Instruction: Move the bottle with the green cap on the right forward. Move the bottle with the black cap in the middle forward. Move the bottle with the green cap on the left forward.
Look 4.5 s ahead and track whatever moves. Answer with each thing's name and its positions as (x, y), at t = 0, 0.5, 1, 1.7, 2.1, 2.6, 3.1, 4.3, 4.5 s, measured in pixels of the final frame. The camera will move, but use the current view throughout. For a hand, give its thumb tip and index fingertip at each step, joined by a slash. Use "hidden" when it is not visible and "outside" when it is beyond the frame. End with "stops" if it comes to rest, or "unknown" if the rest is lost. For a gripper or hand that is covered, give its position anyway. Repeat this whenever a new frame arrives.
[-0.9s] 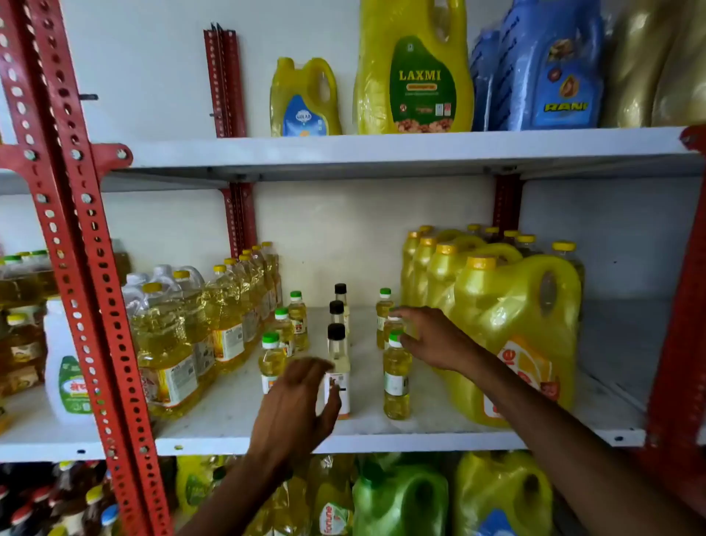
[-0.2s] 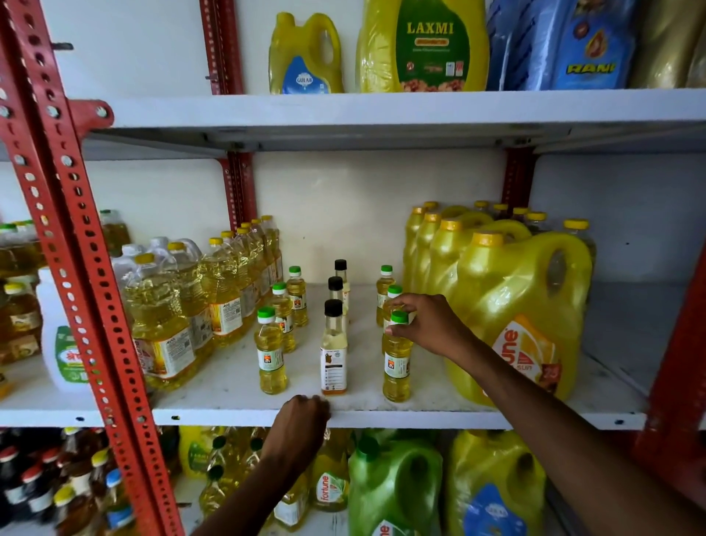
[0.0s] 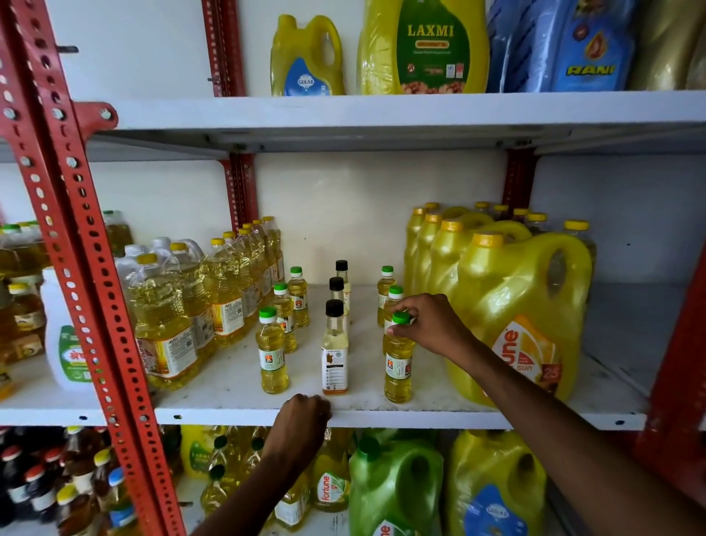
small bottle with black cap: (334, 349) (334, 349) (334, 349) (333, 351) (332, 350) (330, 358) (331, 361) stops
left hand: (327, 407)/(330, 407) (328, 407)/(332, 403) (310, 413)/(315, 393) (283, 421)/(298, 400) (279, 419)/(298, 403) (282, 414)/(299, 398) (282, 415)/(299, 398) (223, 414)/(237, 409) (223, 413)/(239, 407)
right hand: (390, 334)/(392, 312) (392, 337)/(396, 316) (387, 332)/(400, 300) (318, 312)/(327, 305) (318, 323)/(323, 304) (316, 330)/(321, 308) (318, 331)/(323, 310) (248, 318)/(257, 310) (252, 329)/(256, 310)

